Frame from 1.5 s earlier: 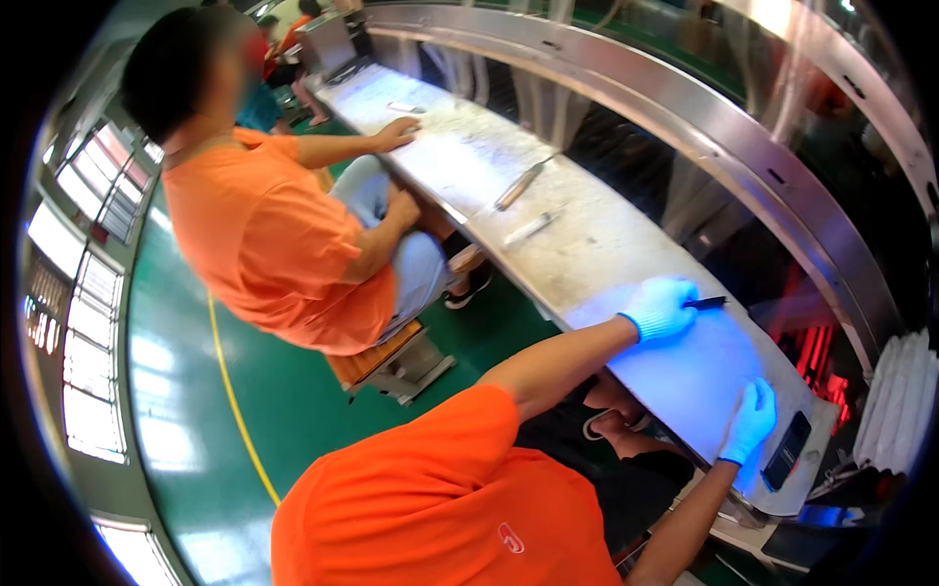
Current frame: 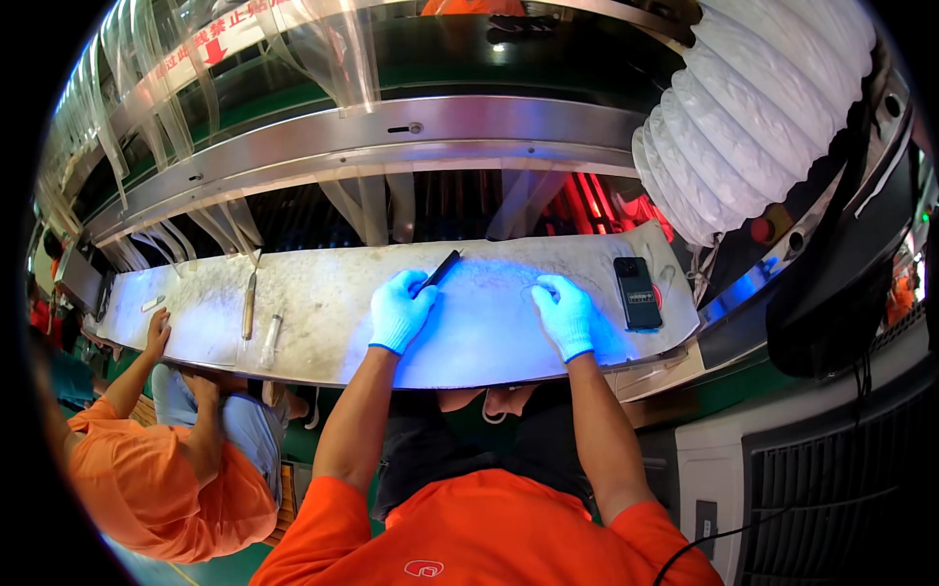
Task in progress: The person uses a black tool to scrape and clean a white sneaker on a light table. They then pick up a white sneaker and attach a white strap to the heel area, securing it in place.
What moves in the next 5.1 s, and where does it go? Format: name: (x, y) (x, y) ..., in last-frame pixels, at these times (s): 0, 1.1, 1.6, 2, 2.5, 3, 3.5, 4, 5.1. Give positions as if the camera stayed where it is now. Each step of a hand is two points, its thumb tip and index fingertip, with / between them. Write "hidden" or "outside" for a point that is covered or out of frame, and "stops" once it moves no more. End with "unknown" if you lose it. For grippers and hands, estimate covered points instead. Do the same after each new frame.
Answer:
right hand: (535, 291)/(541, 281) (535, 290)/(541, 280) (535, 290)/(541, 280) (535, 290)/(541, 280) (535, 291)/(541, 280) (539, 290)/(545, 279) (552, 283)/(553, 272) stops

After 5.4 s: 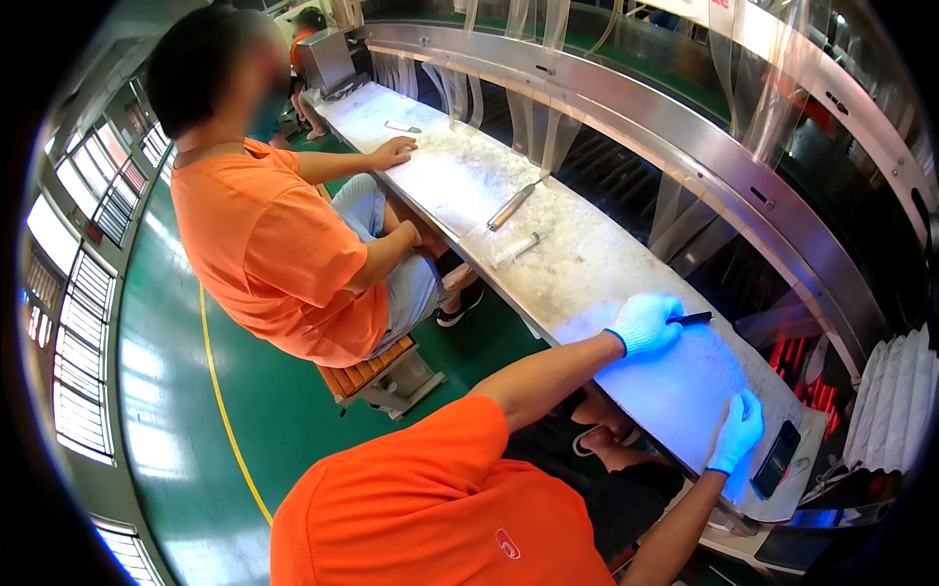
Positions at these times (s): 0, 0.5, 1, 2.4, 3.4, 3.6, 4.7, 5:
left hand: (676, 326)/(677, 316) (675, 327)/(677, 316) (675, 326)/(676, 316) (676, 327)/(677, 317) (677, 328)/(678, 318) (672, 328)/(674, 316) (659, 318)/(660, 304) (655, 318)/(658, 304)
right hand: (737, 398)/(745, 392) (737, 398)/(745, 392) (737, 398)/(744, 391) (737, 399)/(743, 393) (737, 402)/(746, 395) (731, 402)/(740, 395) (723, 386)/(730, 384) (723, 387)/(727, 384)

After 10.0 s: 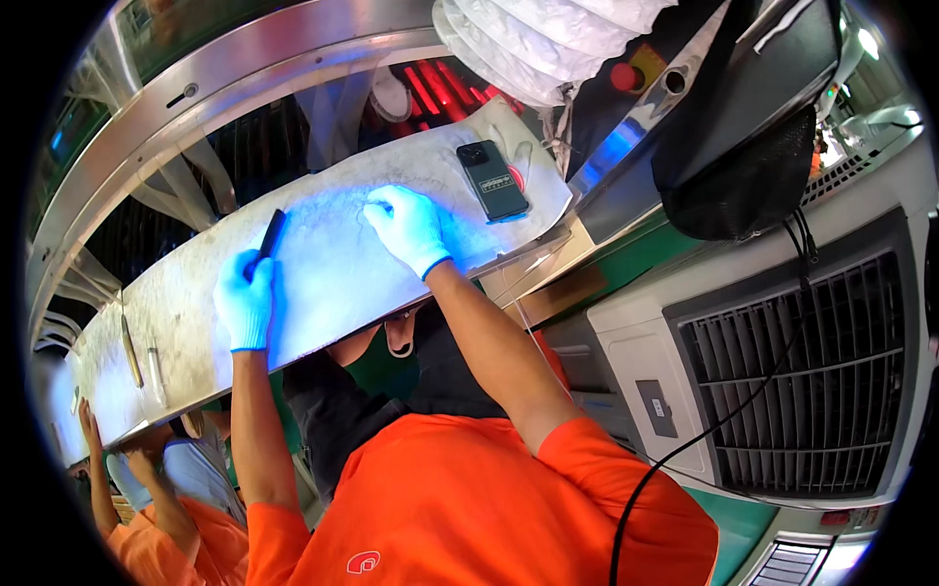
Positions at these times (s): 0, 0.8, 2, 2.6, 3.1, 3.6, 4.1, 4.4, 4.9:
black scraping tool: (268, 240) (275, 236) (270, 241) (270, 234) (296, 222) stops
left hand: (264, 260)/(254, 255) (274, 260)/(262, 252) (266, 261)/(256, 254) (265, 256)/(255, 248) (290, 249)/(279, 237) (290, 250)/(279, 239) (285, 248)/(274, 239) stops

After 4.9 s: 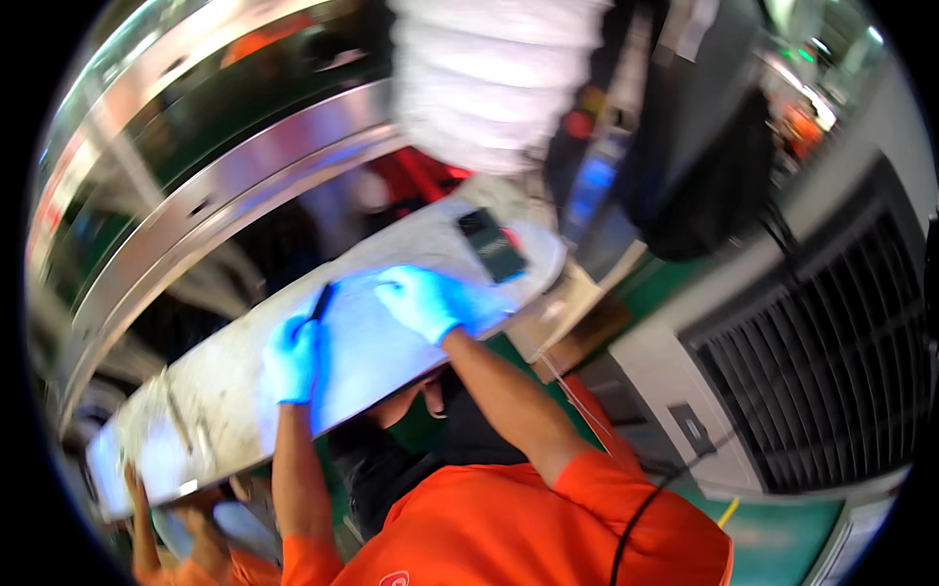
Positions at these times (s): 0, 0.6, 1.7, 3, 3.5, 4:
black scraping tool: (318, 308) (327, 307) (327, 308) (365, 291) (394, 282) (392, 289)
black shoe: (336, 48) (336, 48) (336, 48) (336, 48) (336, 48) (312, 56)
left hand: (309, 326)/(303, 321) (330, 330)/(317, 318) (328, 331)/(317, 321) (362, 322)/(346, 305) (357, 260)/(330, 229) (355, 78)/(342, 48)
right hand: (382, 290)/(384, 282) (398, 286)/(400, 275) (393, 291)/(399, 271) (380, 317)/(361, 279) (386, 301)/(389, 267) (381, 301)/(381, 275)

